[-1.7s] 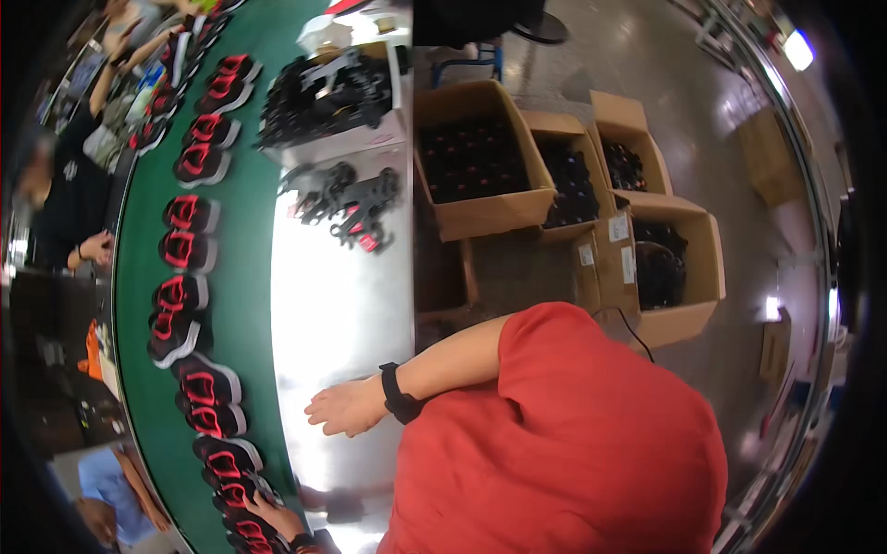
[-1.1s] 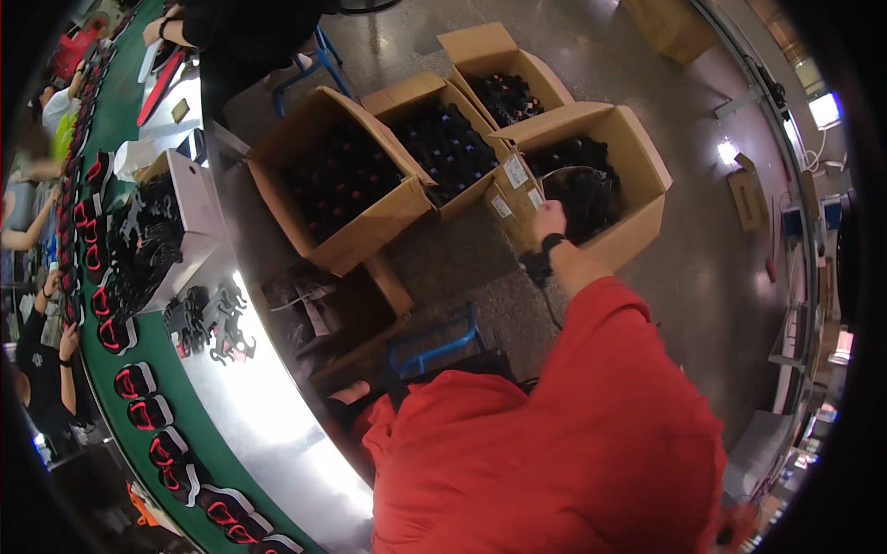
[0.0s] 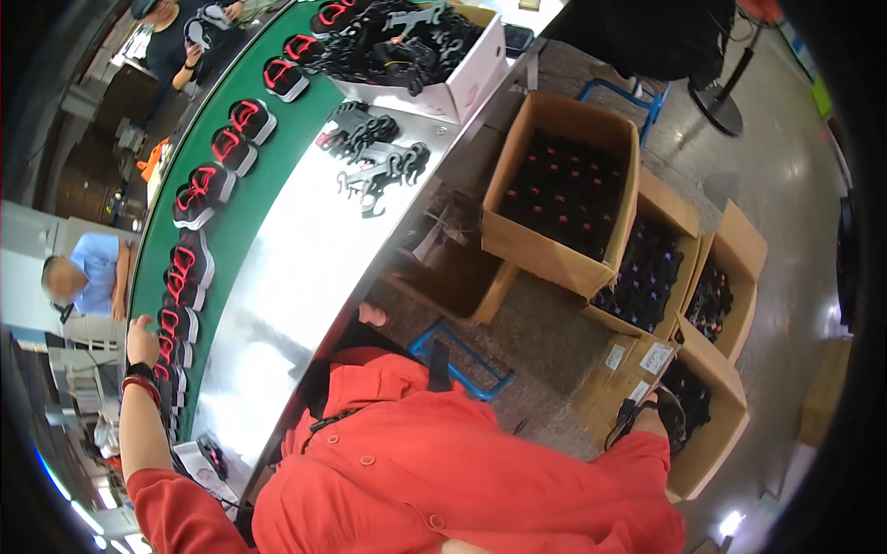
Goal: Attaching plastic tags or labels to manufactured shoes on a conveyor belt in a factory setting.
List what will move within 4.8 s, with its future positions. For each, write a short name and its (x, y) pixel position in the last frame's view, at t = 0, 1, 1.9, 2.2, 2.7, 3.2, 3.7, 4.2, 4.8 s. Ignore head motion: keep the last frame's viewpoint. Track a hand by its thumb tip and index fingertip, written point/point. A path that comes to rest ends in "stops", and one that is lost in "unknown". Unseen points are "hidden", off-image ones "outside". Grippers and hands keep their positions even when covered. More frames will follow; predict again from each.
white box of black hangers: (668, 413) hidden (664, 397) (663, 393) (664, 387) (676, 399) (665, 402) (646, 374) (584, 260)
left hand: (148, 336)/(148, 320) (263, 340)/(264, 320) (344, 327)/(365, 328) (357, 319)/(378, 321) (347, 320)/(365, 318) (345, 316)/(362, 312) (331, 299)/(349, 299) (345, 305)/(361, 304) (319, 309)/(334, 302)
right hand: (636, 393)/(639, 395) (683, 372)/(703, 355) (610, 410)/(615, 410) (604, 408)/(613, 420) (622, 412)/(630, 410) (622, 444)/(627, 452) (619, 435)/(611, 434) (625, 432)/(624, 425) (621, 326)/(619, 315)

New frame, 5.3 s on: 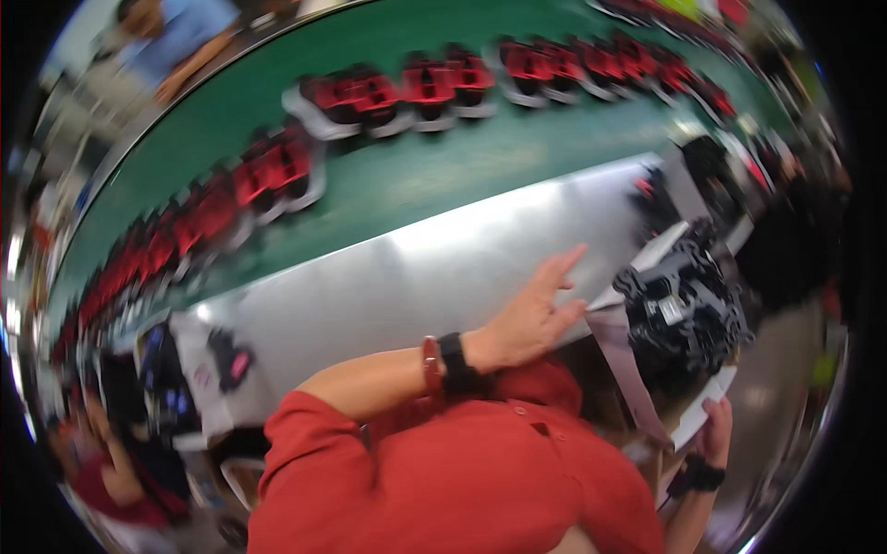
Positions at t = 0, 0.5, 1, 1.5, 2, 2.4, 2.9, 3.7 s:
white box of black hangers: (668, 330) (377, 299) (146, 372) (240, 254) (331, 215) (286, 244) (195, 345) (202, 344)
white box of blue-labelled hangers: (169, 381) (169, 381) (169, 381) (169, 381) (186, 375) (191, 420) (266, 523) (275, 495)
left hand: (580, 308)/(581, 246) (303, 415)/(286, 378) (166, 489)/(158, 480) (190, 468)/(187, 465) (218, 427)/(221, 417) (233, 481)/(228, 475) outside (315, 507)/(314, 501)
right hand: (707, 407)/(706, 386) (487, 238)/(480, 240) (123, 289)/(142, 285) (264, 174)/(265, 183) (392, 165)/(383, 175) (329, 170)/(325, 180) (175, 279)/(185, 279) (177, 290)/(181, 289)

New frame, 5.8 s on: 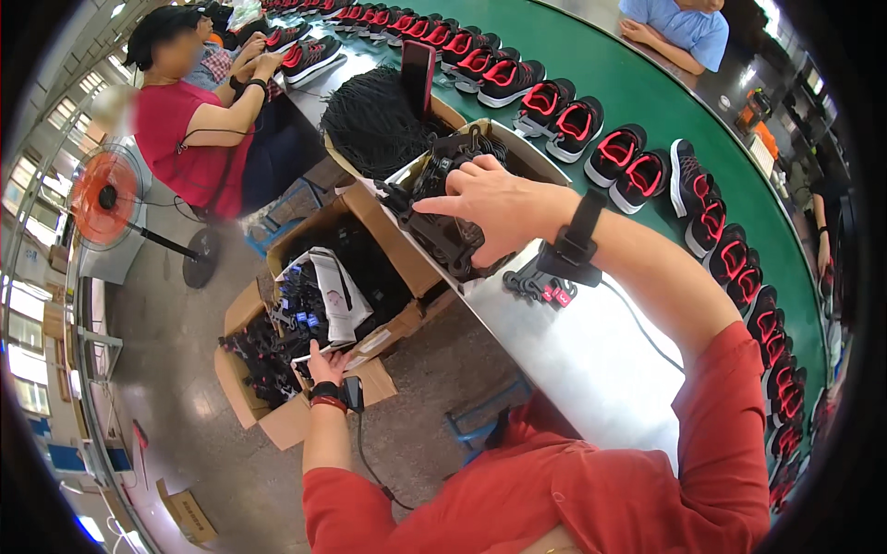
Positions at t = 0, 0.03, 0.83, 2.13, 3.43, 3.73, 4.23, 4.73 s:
white box of blue-labelled hangers: (319, 305) (319, 306) (336, 310) stops
bundle of black plastic hangers: (443, 222) (447, 221) (605, 234) (674, 413) (660, 458) (668, 459) (652, 475) (669, 429)
thin yellow rubber band: hidden hidden hidden hidden hidden hidden (659, 498) (666, 465)
left hand: (313, 339)/(325, 346) (312, 339)/(324, 347) (455, 371)/(437, 339) (638, 429)/(694, 386) (653, 490)/(657, 451) (651, 496)/(659, 477) (630, 495)/(659, 481) (654, 461)/(665, 446)
right hand: (483, 262)/(426, 208) (484, 260)/(428, 208) (636, 278)/(617, 169) (665, 431)/(697, 400) (656, 490)/(659, 477) (662, 482)/(663, 477) (668, 502)/(677, 495) (663, 485)/(662, 484)

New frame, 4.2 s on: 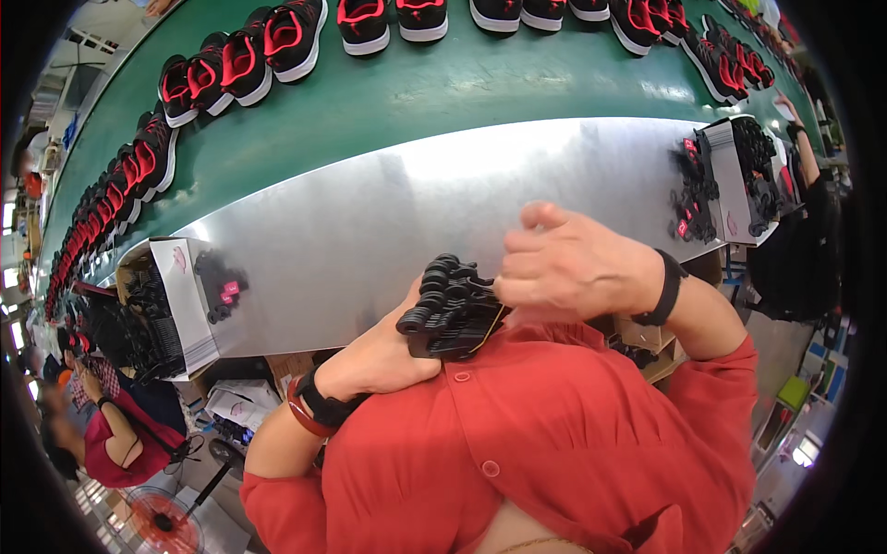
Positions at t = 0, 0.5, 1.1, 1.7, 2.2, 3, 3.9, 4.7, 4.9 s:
bundle of black plastic hangers: (452, 307) (414, 248) (523, 222) (569, 240) (561, 235) (454, 156) (449, 179) (317, 94) (317, 94)
small stack of black plastic hangers: hidden hidden hidden hidden hidden (568, 200) (654, 199) stops
thin yellow rubber band: (488, 327) (448, 286) hidden hidden hidden hidden hidden hidden hidden
black and red sneaker: (177, 90) (177, 90) (177, 90) (177, 90) (177, 90) (177, 90) (146, 86) (148, 110) (147, 109)
left hand: (442, 358)/(476, 299) (433, 295)/(435, 259) (487, 255)/(492, 201) (522, 267)/(528, 203) (541, 261)/(539, 229) (478, 197)/(465, 178) (156, 136)/(157, 111) (163, 165)/(165, 155) (163, 165)/(164, 156)
right hand: (520, 311)/(522, 294) (483, 301)/(481, 302) (550, 294)/(553, 291) (638, 277)/(632, 280) (528, 267)/(515, 232) (580, 200)/(555, 142) (527, 202)/(505, 176) (173, 166)/(181, 170) (173, 173)/(182, 177)

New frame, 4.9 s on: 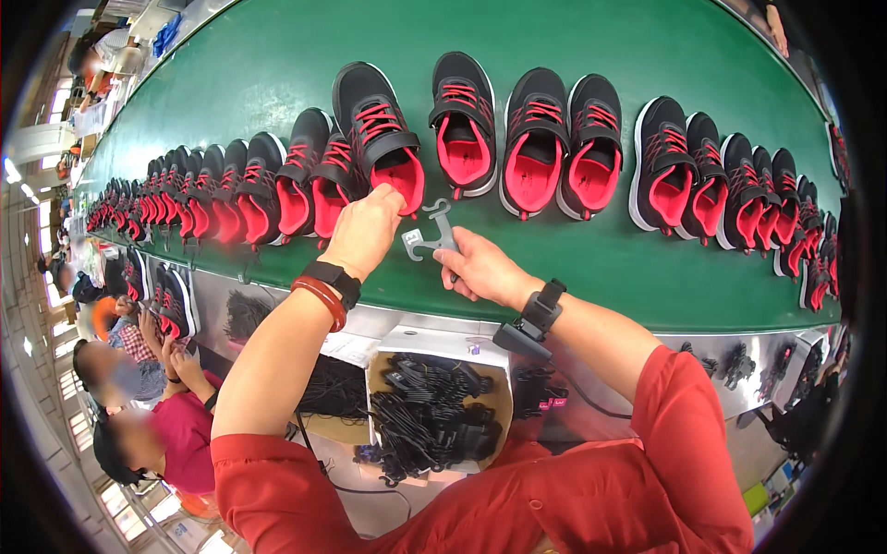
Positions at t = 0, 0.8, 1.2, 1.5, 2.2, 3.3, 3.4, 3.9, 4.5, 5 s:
bundle of black plastic hangers: (696, 360) hidden hidden hidden hidden (712, 368) (715, 369) (740, 366) hidden hidden
grey plastic shoe hanger: (432, 235) (423, 260) (414, 225) (411, 223) (376, 238) stops
grey plastic shoe hanger: hidden hidden hidden hidden hidden hidden hidden (551, 261) (540, 281) (512, 231)
black and red sneaker: (378, 136) (409, 142) (399, 154) (396, 157) (402, 150) (383, 148) stops
black and red sneaker: (534, 141) (534, 141) (534, 141) (534, 141) (534, 141) (515, 146) (512, 155) (512, 156) (514, 154) (487, 157)
black and red sneaker: (590, 145) (590, 145) (590, 145) (590, 145) (590, 145) (590, 145) (590, 145) (590, 145) (590, 145) (563, 133)
left hand: (395, 219)/(397, 207) (404, 245)/(433, 211) (381, 235)/(404, 219) (380, 235)/(400, 223) (372, 245)/(407, 211) (487, 225)/(506, 201) (492, 227)/(505, 212) (503, 234)/(512, 221) (523, 260)/(562, 228) (475, 250)/(501, 224)
right hand: (437, 254)/(441, 257) (432, 259)/(444, 261) (470, 204)/(474, 187) (461, 211)/(469, 191) (547, 203)/(544, 188) (718, 383)/(725, 373) (723, 383)/(730, 374) (569, 271)/(557, 264) (561, 263)/(546, 281) (570, 229)/(579, 207)

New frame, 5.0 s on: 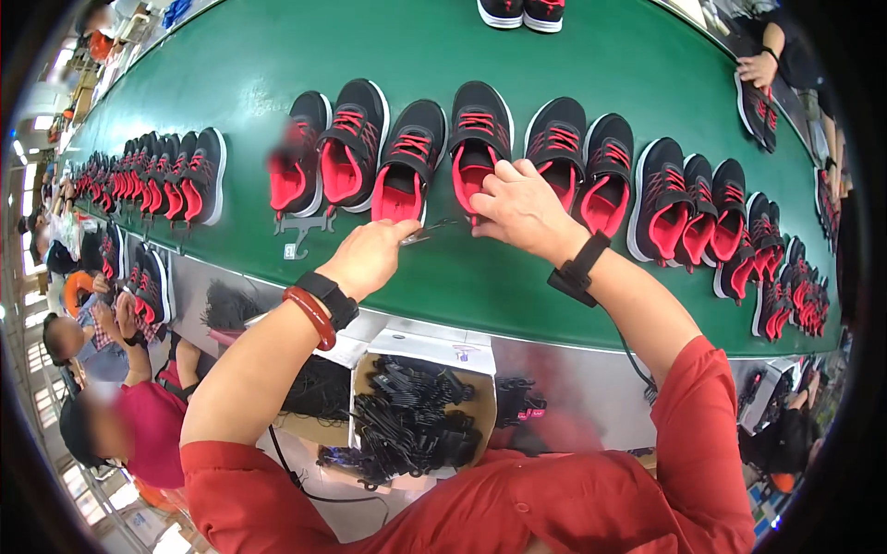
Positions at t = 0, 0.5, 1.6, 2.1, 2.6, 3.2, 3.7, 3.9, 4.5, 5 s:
bundle of black plastic hangers: hidden hidden (686, 384) (713, 383) (713, 383) (713, 383) (713, 383) hidden hidden hidden
grey plastic shoe hanger: (424, 231) (409, 249) (379, 247) (379, 247) (379, 247) (379, 247) (379, 247) (379, 247) (379, 247) hidden
grey plastic shoe hanger: hidden hidden hidden (638, 391) (553, 284) (549, 279) (537, 287) (531, 257) (529, 256) (522, 272)
black and red sneaker: (407, 163) (396, 152) (375, 151) stops
black and red sneaker: (480, 143) (458, 147) (433, 158) stops
black and red sneaker: (554, 145) (554, 145) (534, 174) (528, 174) (520, 176) (518, 175) (526, 174) (510, 171) (497, 176) (508, 170)
black and red sneaker: (606, 173) (606, 173) (606, 173) (606, 173) (606, 173) (606, 173) (606, 173) (594, 171) (568, 168) (561, 171)
left hand: (388, 246)/(416, 225) (375, 253)/(414, 225) (490, 238)/(504, 222) (501, 243)/(511, 231) (503, 243)/(513, 229) (502, 244)/(510, 230) (503, 260)/(545, 239) (492, 263)/(517, 234) (484, 262)/(505, 244) (459, 139)/(495, 107)
right hand: (479, 231)/(488, 211) (459, 228)/(457, 202) (668, 400)/(676, 396) (652, 378)/(655, 380) (547, 307)/(550, 271) (542, 304)/(546, 267) (544, 294)/(526, 267) (581, 254)/(582, 220) (561, 241)/(562, 241) (601, 282)/(601, 261)

